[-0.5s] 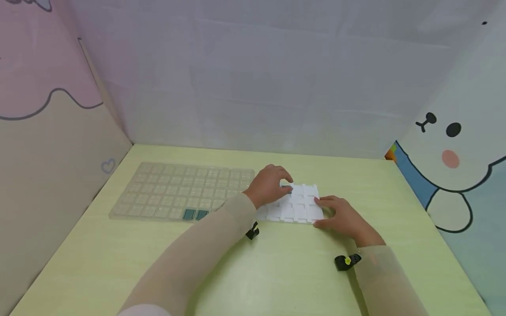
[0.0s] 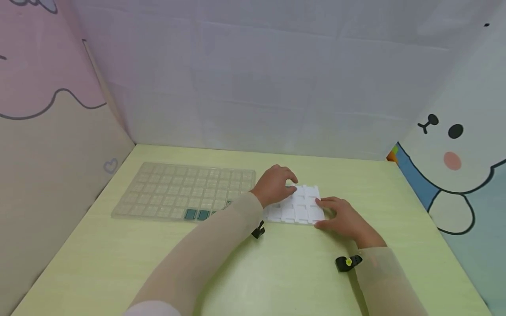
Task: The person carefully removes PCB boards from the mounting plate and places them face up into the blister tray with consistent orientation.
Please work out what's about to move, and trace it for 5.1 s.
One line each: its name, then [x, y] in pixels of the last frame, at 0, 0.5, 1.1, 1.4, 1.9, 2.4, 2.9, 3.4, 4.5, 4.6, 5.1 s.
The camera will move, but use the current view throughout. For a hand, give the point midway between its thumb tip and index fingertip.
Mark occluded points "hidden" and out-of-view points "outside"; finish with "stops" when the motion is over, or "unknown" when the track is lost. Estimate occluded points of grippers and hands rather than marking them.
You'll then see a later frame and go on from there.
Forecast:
small green square PCB: [288, 188] [288, 188] [288, 190] [288, 190] [289, 190] [288, 190] [287, 191] [285, 192] [278, 202] [276, 202] [265, 203]
left hand: [295, 186] [294, 191] [289, 194] [288, 193] [288, 193] [288, 193] [286, 192] [285, 195] [277, 205] [275, 205] [265, 206]

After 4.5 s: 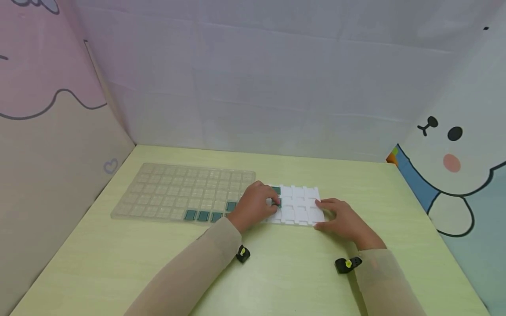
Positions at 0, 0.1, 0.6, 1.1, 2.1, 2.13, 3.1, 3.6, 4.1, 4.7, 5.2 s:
small green square PCB: [277, 203] [276, 203] [265, 204] [259, 207] [237, 207] [237, 207] [223, 206] [220, 206] stops
left hand: [276, 206] [275, 206] [264, 207] [259, 210] [239, 210] [238, 210] [224, 210] stops

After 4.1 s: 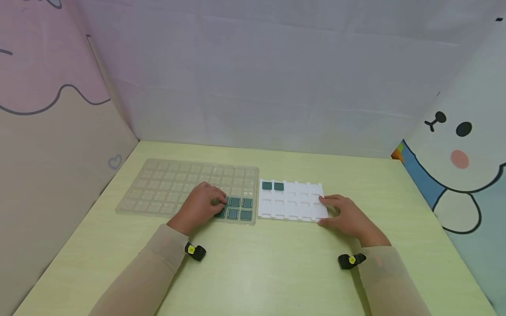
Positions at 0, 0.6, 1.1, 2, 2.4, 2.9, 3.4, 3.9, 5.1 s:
left hand: [224, 205] [223, 204] [225, 204] [246, 197] [257, 187] [269, 182] [275, 180] [281, 185] [281, 190]

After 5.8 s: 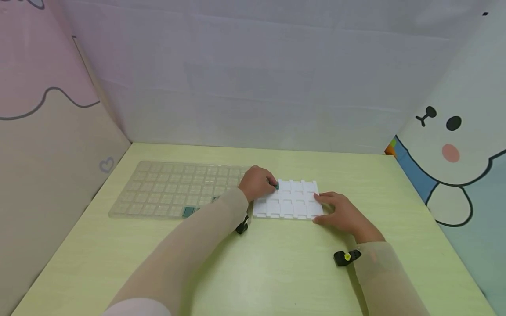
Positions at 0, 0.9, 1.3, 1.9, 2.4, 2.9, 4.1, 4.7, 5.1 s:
small green square PCB: [274, 184] [278, 184] [278, 189] [269, 192] [261, 194] [254, 195] [234, 200] [226, 200] [215, 199]
left hand: [274, 188] [279, 188] [277, 192] [268, 196] [261, 197] [253, 198] [235, 204] [226, 204] [217, 203]

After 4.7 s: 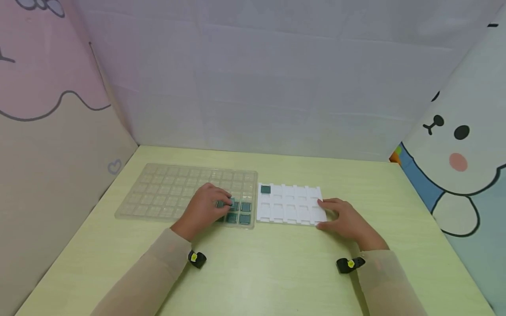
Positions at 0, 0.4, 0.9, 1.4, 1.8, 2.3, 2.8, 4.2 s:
small green square PCB: [229, 203] [219, 201] [213, 201] [211, 203] [210, 203] [209, 203] [209, 204] hidden
left hand: [229, 207] [221, 205] [213, 205] [211, 206] [210, 206] [209, 207] [210, 206] [224, 199]

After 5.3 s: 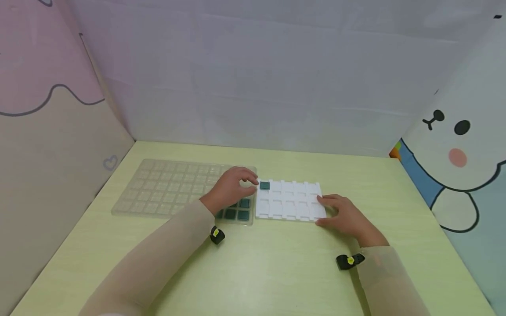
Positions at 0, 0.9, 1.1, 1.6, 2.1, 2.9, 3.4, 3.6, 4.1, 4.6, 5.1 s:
left hand: [256, 187] [268, 186] stops

